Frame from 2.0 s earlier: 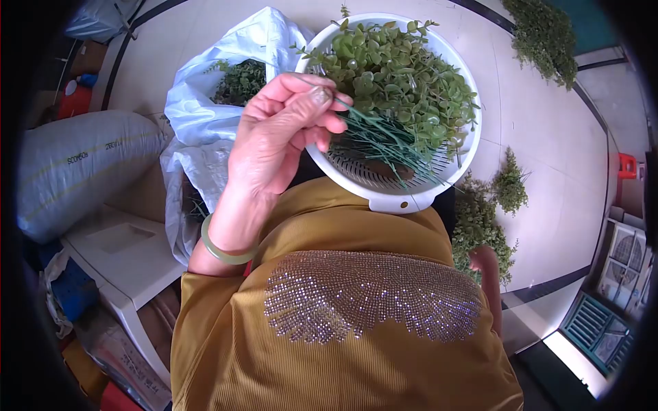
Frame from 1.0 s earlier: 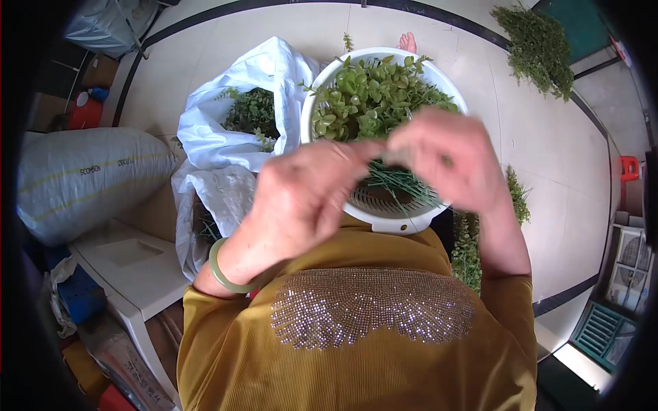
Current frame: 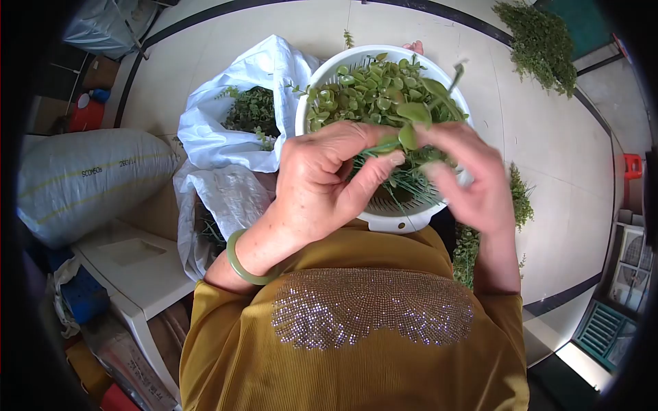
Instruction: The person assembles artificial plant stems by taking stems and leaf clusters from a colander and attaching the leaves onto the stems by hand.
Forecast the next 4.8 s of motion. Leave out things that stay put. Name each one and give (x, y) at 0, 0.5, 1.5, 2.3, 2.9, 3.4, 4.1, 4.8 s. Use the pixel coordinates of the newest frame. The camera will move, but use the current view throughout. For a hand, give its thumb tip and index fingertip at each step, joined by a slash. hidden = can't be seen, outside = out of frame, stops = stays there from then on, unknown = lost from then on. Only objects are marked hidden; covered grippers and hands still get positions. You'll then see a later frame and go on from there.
thin green plastic stem: (372, 152) (380, 163) hidden (392, 174) (387, 167) (314, 102) (353, 116) (325, 104)
round-leaf artificial sprig: (432, 108) (447, 141) (414, 176) (415, 177) (429, 173) (390, 32) (455, 75) (318, 34)
round-leaf artificial sprig: hidden hidden hidden hidden hidden hidden (422, 154) (417, 170)
left hand: (392, 164)/(392, 141) (398, 195)/(390, 146) (363, 177)/(375, 173) (367, 174)/(374, 170) (364, 165)/(371, 155) (305, 99)/(333, 87) (348, 126)/(364, 108) (353, 103)/(372, 107)
right hand: (431, 159)/(424, 130) (462, 124)/(443, 107) (428, 180)/(424, 156) (422, 180)/(418, 158) (402, 173)/(393, 165) (420, 114)/(419, 106) (444, 140)/(445, 131) (448, 156)/(444, 124)

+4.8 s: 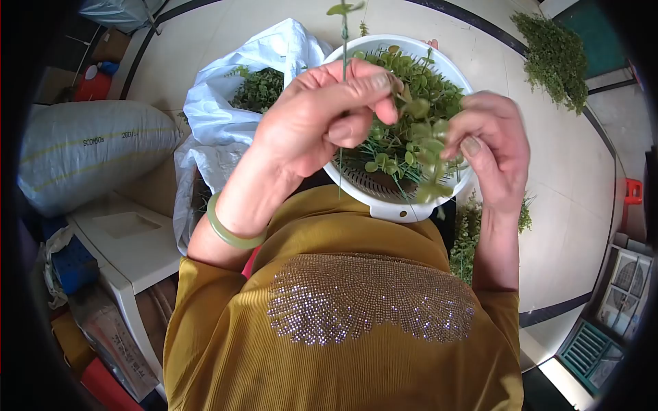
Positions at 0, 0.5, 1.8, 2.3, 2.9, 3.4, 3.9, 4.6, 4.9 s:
thin green plastic stem: (344, 77) hidden (394, 101) (395, 98) (413, 106) (436, 139) (433, 136) (436, 146) (435, 144)
round-leaf artificial sprig: (345, 8) outside (447, 20) (500, 48) (528, 80) (541, 148) (534, 142) (543, 156) (541, 156)
round-leaf artificial sprig: (430, 154) (426, 124) (473, 138) (444, 144) (475, 144) (480, 165) (477, 168) (481, 168) (479, 173)
left hand: (373, 78)/(392, 85) (387, 66)/(399, 72) (432, 129)/(431, 125) (424, 123)/(425, 123) (395, 92)/(411, 95) (422, 133)/(423, 131) (419, 130)/(418, 133) (423, 135)/(424, 142) (420, 135)/(422, 139)
right hand: (462, 143)/(460, 111) (428, 163)/(441, 122) (471, 176)/(498, 149) (442, 147)/(450, 128) (468, 137)/(473, 123) (452, 148)/(461, 133) (446, 153)/(453, 138) (448, 169)/(450, 154) (447, 161)/(453, 145)

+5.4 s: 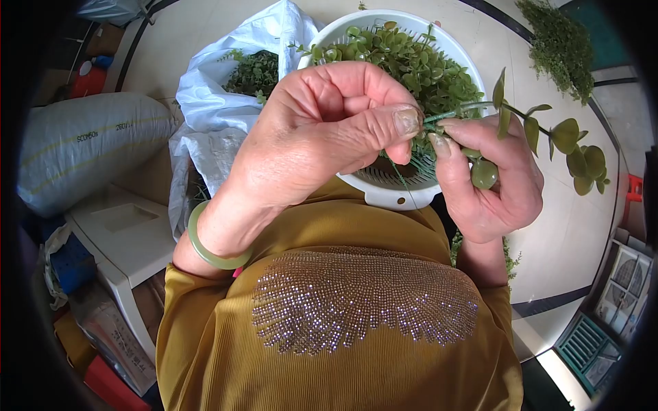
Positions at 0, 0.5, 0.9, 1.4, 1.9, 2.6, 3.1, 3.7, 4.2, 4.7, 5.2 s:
thin green plastic stem: (426, 121) (424, 124) (420, 121) (419, 120) (420, 118) (420, 121) (419, 140) (303, 93) (326, 61) (344, 74) (356, 60)
round-leaf artificial sprig: (553, 134) (549, 137) (543, 133) (537, 113) (545, 134) (534, 133) (532, 160) (336, 18) outside outside outside
round-leaf artificial sprig: (481, 170) (478, 165) (474, 166) (470, 160) (468, 154) (476, 143) (473, 156) hidden hidden outside outside
round-leaf artificial sprig: hidden hidden hidden hidden hidden hidden hidden hidden (442, 112) (406, 91) (434, 91)
left hand: (409, 111)/(408, 118) (408, 117)/(407, 121) (404, 115)/(404, 119) (405, 118)/(402, 117) (406, 126)/(401, 121) (409, 118)/(401, 130) (412, 142)/(401, 149) (312, 56)/(351, 54) (336, 71)/(361, 72) (365, 91)/(390, 60) (397, 55)/(401, 50)
right hand: (449, 135)/(459, 122) (446, 137)/(455, 121) (442, 135)/(451, 121) (433, 134)/(440, 119) (425, 134)/(435, 117) (434, 135)/(441, 107) (429, 145)/(428, 134) (441, 135)/(433, 118) (473, 106)/(469, 94) (427, 111)/(429, 95) (422, 100)/(428, 72)

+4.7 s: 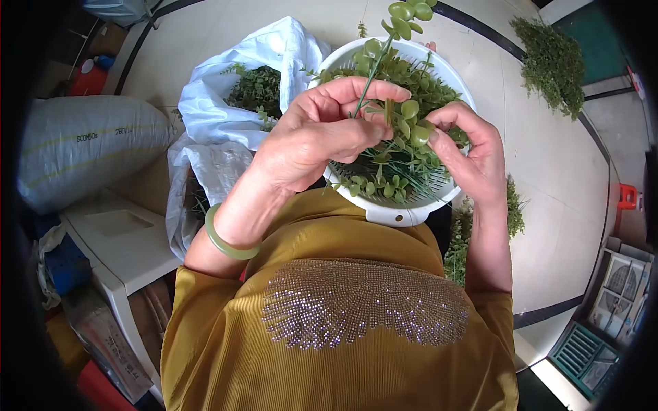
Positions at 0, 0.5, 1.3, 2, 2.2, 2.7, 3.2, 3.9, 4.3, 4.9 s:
thin green plastic stem: (360, 105) (375, 97) (429, 126) (431, 128) (428, 125) (428, 133) (421, 114) (397, 105) (413, 127) (410, 133)
round-leaf artificial sprig: (413, 10) (434, 8) (552, 81) (557, 102) (552, 100) (532, 110) (504, 101) (514, 56) (547, 99) (544, 102)
round-leaf artificial sprig: (399, 25) (399, 27) (485, 80) (484, 89) (481, 91) (462, 76) (453, 72) (443, 60) (474, 84) (468, 91)
round-leaf artificial sprig: (411, 121) (437, 126) (472, 141) (459, 145) (458, 144) (465, 162) (453, 128) (426, 124) (460, 148) (459, 149)
left hand: (379, 122)/(400, 95) (410, 95)/(413, 89) (413, 125)/(421, 119) (420, 134)/(418, 125) (417, 131)/(415, 123) (405, 141)/(395, 134) (398, 113)/(395, 117) (388, 115)/(392, 116) (401, 129)/(408, 126) (398, 140)/(401, 137)
right hand: (427, 138)/(429, 124) (426, 131)/(433, 108) (454, 139)/(460, 113) (447, 142)/(450, 121) (444, 141)/(447, 119) (436, 139)/(442, 132) (431, 120)/(427, 111) (422, 140)/(430, 101) (432, 141)/(440, 123) (425, 143)/(432, 129)

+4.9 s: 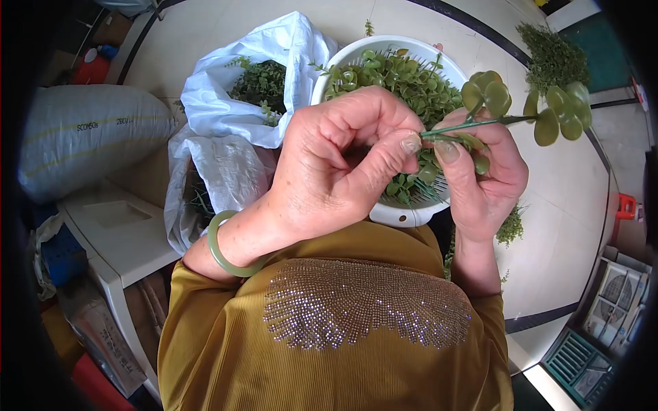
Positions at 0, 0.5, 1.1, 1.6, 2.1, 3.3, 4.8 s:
thin green plastic stem: (426, 134) (420, 126) (419, 119) (363, 74) (355, 88) (404, 107) (450, 132)
round-leaf artificial sprig: (559, 111) (547, 109) (563, 81) (454, 26) (367, 10) (458, 14) (581, 118)
round-leaf artificial sprig: (485, 95) (473, 99) (498, 76) (373, 16) (337, 42) (407, 28) (587, 90)
round-leaf artificial sprig: (473, 152) (460, 156) (455, 131) (410, 74) (378, 66) (443, 89) (451, 61)
round-leaf artificial sprig: hidden hidden hidden hidden (469, 166) (460, 147) (489, 166)
left hand: (413, 140)/(416, 137) (405, 135)/(408, 137) (401, 121)/(412, 134) (335, 68)/(375, 56) (350, 73)/(395, 92) (440, 141)/(442, 145) (434, 145)/(434, 136)
right hand: (439, 144)/(447, 131) (420, 140)/(429, 130) (469, 150)/(466, 101) (402, 194)/(414, 155) (489, 135)/(481, 120) (459, 173)/(469, 134) (459, 144)/(466, 133)

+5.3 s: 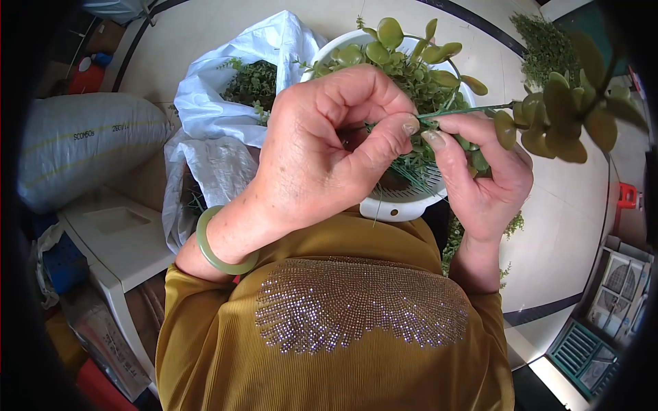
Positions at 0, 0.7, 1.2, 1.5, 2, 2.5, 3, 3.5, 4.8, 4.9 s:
thin green plastic stem: (424, 117) (413, 111) (420, 117) (414, 115) (413, 116) (410, 115) (412, 120) (417, 124) (414, 122) (431, 133)
round-leaf artificial sprig: (560, 103) (572, 83) (582, 97) (569, 97) (569, 105) (554, 111) (549, 118) (546, 118) (557, 95) (542, 93)
round-leaf artificial sprig: (581, 113) (573, 186) (570, 194) (564, 177) (535, 205) (513, 205) (500, 206) (511, 205) (462, 180) (419, 50)
round-leaf artificial sprig: (416, 46) (408, 47) (417, 47) (412, 46) (415, 47) (411, 53) (404, 61) (408, 70) (419, 73) (458, 94)
round-leaf artificial sprig: (475, 157) (462, 148) (461, 142) (460, 142) (458, 140) (455, 141) (453, 134) (461, 135) (438, 144) (472, 168)
left hand: (406, 126)/(401, 121) (397, 119)/(395, 117) (402, 126)/(400, 125) (391, 122)/(389, 124) (389, 123)/(385, 124) (384, 122)/(380, 125) (388, 123)/(384, 128) (394, 127)/(391, 124) (392, 130)/(400, 133) (411, 137)/(420, 137)
right hand: (440, 133)/(445, 120) (428, 138)/(427, 122) (430, 134)/(435, 121) (420, 133)/(422, 120) (420, 128)/(422, 118) (419, 125)/(419, 119) (421, 126)/(424, 107) (424, 132)/(426, 115) (460, 131)/(451, 113) (477, 129)/(467, 119)

